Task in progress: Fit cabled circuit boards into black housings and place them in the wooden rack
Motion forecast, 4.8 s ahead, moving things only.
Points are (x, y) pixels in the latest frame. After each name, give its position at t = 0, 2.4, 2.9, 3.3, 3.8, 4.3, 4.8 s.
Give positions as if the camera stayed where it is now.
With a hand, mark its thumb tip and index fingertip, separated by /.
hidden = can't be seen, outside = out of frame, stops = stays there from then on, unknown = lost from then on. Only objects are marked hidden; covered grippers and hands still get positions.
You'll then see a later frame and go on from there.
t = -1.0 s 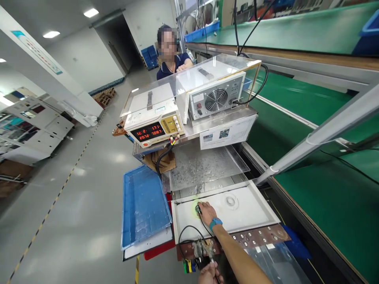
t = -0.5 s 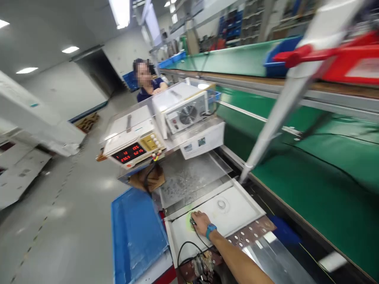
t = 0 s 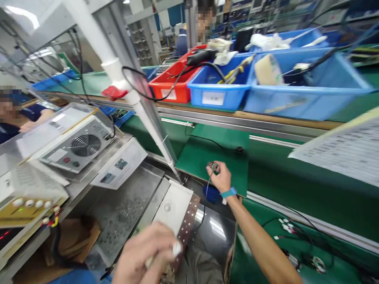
round motor stator with black cable: hidden (132, 262) (123, 274) (116, 279) (140, 256) (148, 249) (148, 248)
left hand: (178, 257)/(182, 257) outside outside outside outside (180, 274)/outside (182, 283)/outside

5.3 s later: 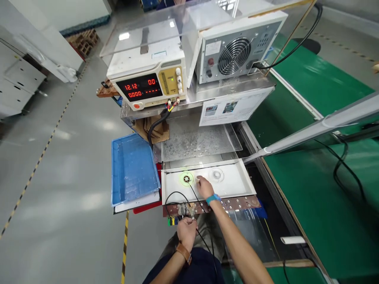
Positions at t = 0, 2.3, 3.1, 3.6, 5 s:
round motor stator with black cable: (187, 179) (348, 231) outside hidden hidden
round motor stator with black cable: hidden outside outside (247, 197) (182, 182)
right hand: (195, 182)/(195, 179) (355, 224)/(361, 226) outside (236, 199)/(233, 183) (173, 196)/(172, 198)

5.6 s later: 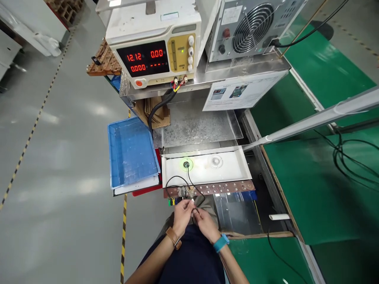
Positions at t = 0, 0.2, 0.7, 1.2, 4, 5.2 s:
left hand: (194, 199)/(193, 203) (197, 201)/(195, 207) (192, 197)/(193, 201) (195, 197)/(194, 202) (328, 176)/(336, 170) outside
right hand: (191, 206)/(191, 215) (194, 212)/(191, 214) (194, 208)/(191, 209) (199, 194)/(199, 200) unknown

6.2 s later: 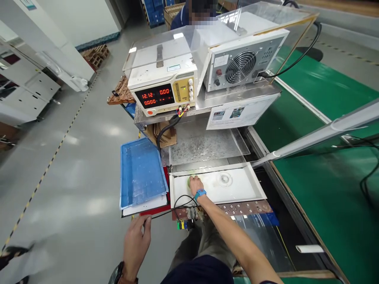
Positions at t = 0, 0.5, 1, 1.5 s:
left hand: (150, 218)/(151, 219) (205, 243)/(197, 244) (200, 216)/(202, 217) (209, 224)/(209, 231)
right hand: (186, 183)/(189, 179) (181, 184)/(177, 191) (200, 216)/(203, 231) unknown

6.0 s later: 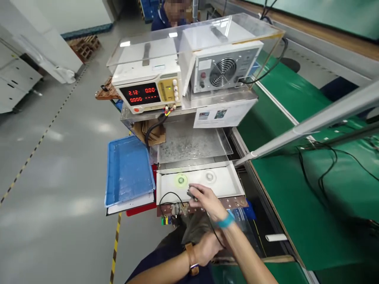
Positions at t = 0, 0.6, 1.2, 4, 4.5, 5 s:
round motor stator with black cable: (192, 192) (178, 178) (177, 178) (181, 180) (181, 179) (335, 221)
left hand: (218, 221)/(226, 241) (136, 218)/(139, 221) (189, 239)/(185, 249) unknown
right hand: (188, 186)/(186, 185) (174, 180)/(177, 176) (179, 191)/(179, 204) (183, 183)/(180, 177) (182, 182)/(179, 177) (300, 204)/(305, 205)

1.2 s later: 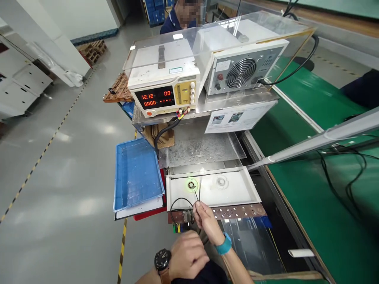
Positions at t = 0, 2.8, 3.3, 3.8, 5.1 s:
round motor stator with black cable: (191, 185) (192, 185) (192, 184) outside hidden
right hand: (196, 200)/(195, 213) (194, 188)/(190, 181) (193, 188)/(189, 182) (331, 216)/(336, 217) outside/(295, 252)

